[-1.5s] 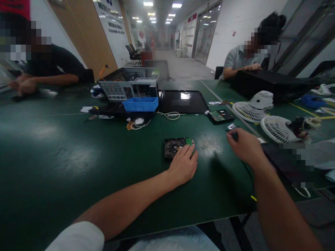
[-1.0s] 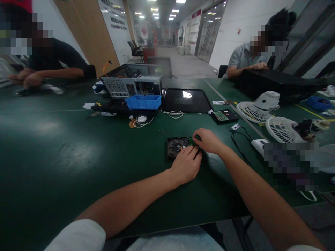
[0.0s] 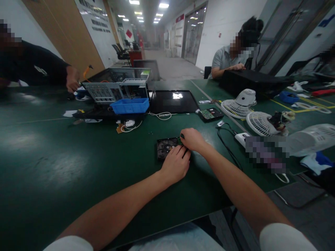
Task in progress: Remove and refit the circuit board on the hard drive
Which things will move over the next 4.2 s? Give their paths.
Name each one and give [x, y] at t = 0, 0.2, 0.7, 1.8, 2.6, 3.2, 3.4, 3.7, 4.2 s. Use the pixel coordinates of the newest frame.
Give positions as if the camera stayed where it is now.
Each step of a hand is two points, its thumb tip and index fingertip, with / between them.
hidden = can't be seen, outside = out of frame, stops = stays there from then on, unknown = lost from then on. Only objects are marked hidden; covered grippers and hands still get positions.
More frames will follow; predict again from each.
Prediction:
green-handled screwdriver: [183, 136] [183, 136] [184, 138] [194, 126] stops
left hand: [189, 161]/[191, 150] [189, 161]/[192, 151] [189, 161]/[191, 151] [179, 157]/[183, 149] [184, 157]/[186, 148] stops
right hand: [182, 136]/[182, 137] [182, 136]/[183, 138] [183, 139]/[181, 139] [190, 122]/[192, 121] [191, 121]/[197, 115] [187, 124]/[193, 119] stops

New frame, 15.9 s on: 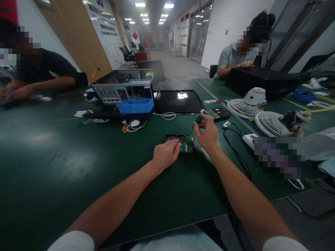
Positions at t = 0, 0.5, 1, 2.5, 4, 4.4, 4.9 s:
left hand: [178, 144]/[178, 140] [153, 134]/[153, 132] [153, 133]/[154, 134] [190, 144]/[190, 144] [180, 156]/[187, 142] [184, 152]/[187, 138] [185, 151]/[187, 138]

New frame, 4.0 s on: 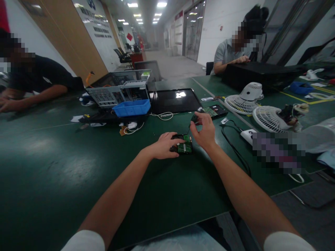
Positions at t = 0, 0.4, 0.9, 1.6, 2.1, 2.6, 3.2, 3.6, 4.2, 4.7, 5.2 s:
left hand: [178, 156]/[185, 141] [182, 152]/[185, 138] [183, 151]/[185, 137] [183, 151]/[185, 137] [181, 150]/[184, 139] [182, 148]/[182, 136] stops

